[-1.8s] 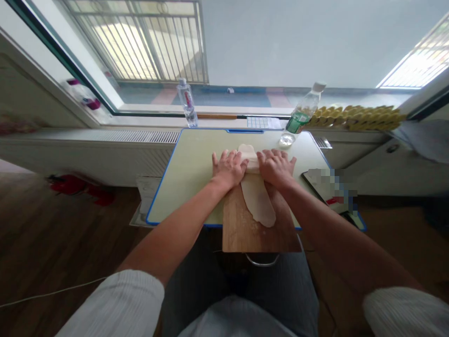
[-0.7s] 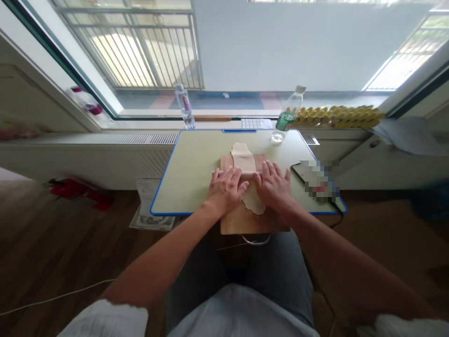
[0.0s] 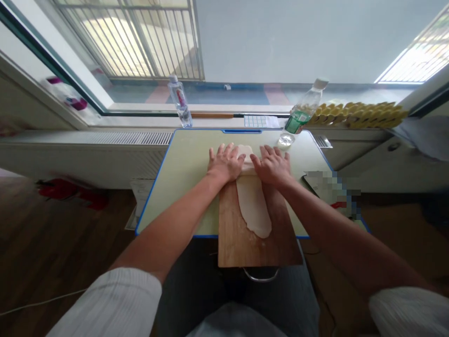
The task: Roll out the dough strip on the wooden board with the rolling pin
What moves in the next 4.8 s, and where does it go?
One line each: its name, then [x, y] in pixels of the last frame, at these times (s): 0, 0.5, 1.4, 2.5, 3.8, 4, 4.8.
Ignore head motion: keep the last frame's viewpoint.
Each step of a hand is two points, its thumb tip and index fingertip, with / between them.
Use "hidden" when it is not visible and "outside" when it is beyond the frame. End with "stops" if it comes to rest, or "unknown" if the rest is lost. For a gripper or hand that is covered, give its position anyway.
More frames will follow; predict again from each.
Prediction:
wooden rolling pin: [248, 171] [250, 176] [253, 201] [254, 201] [254, 227] [255, 223] [255, 211]
left hand: [244, 154]/[239, 147] [245, 163]/[243, 152] [244, 189]/[242, 175] [247, 187]/[243, 170] [248, 231]/[245, 219] [246, 215]/[242, 201] [249, 198]/[247, 180]
right hand: [254, 154]/[260, 147] [257, 164]/[262, 155] [268, 186]/[264, 177] [263, 192]/[266, 177] [268, 215]/[269, 200] [266, 207]/[271, 188] [262, 192]/[271, 177]

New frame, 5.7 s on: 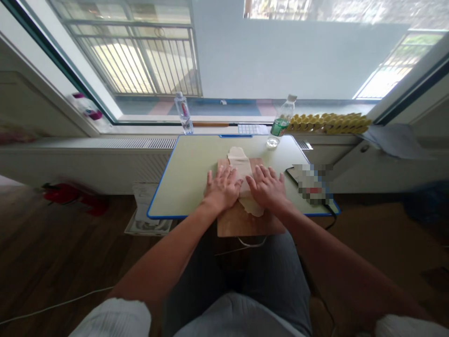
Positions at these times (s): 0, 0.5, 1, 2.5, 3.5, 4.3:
wooden rolling pin: [244, 194] [244, 184] [241, 210] [238, 203] [250, 193] [251, 195]
left hand: [241, 179]/[237, 168] [242, 163]/[237, 156] [239, 211]/[237, 194] [237, 209]/[239, 196] [247, 180]/[243, 170] [248, 185]/[244, 174]
right hand: [249, 176]/[256, 166] [248, 159]/[255, 154] [249, 211]/[256, 193] [246, 207]/[253, 189] [257, 173]/[262, 163] [257, 177]/[262, 167]

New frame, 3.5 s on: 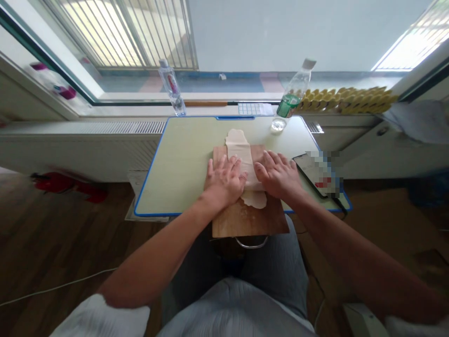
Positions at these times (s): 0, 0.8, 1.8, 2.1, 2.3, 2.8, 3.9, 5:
wooden rolling pin: [250, 187] [251, 189] [248, 186] [245, 203] [247, 203] [270, 171] [247, 196] [244, 176]
flat dough strip: [246, 168] [246, 168] [246, 168] [246, 168] [246, 168] [241, 168] [244, 182] [244, 182]
left hand: [246, 172]/[242, 160] [248, 179]/[243, 165] [245, 174]/[243, 162] [236, 208]/[239, 192] [231, 207]/[238, 194] [255, 209]/[249, 204] [232, 179]/[230, 169] [237, 156]/[236, 150]
right hand: [258, 164]/[264, 152] [258, 169]/[265, 156] [254, 171]/[262, 158] [253, 209]/[261, 189] [261, 212]/[259, 202] [280, 187]/[279, 184] [263, 183]/[262, 174] [255, 161]/[261, 148]

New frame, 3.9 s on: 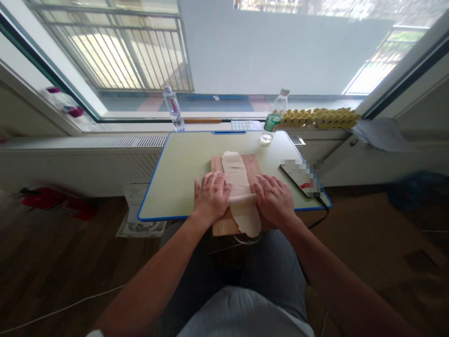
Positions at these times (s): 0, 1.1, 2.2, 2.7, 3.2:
wooden rolling pin: [242, 198] [239, 182] [237, 175] [238, 177] [239, 180]
left hand: [229, 183]/[226, 175] [232, 164]/[230, 159] [231, 157]/[227, 150] [233, 162]/[229, 155] [234, 169]/[227, 161]
right hand: [255, 186]/[255, 179] [248, 168]/[252, 157] [240, 156]/[244, 149] [241, 160]/[248, 151] [241, 175]/[248, 162]

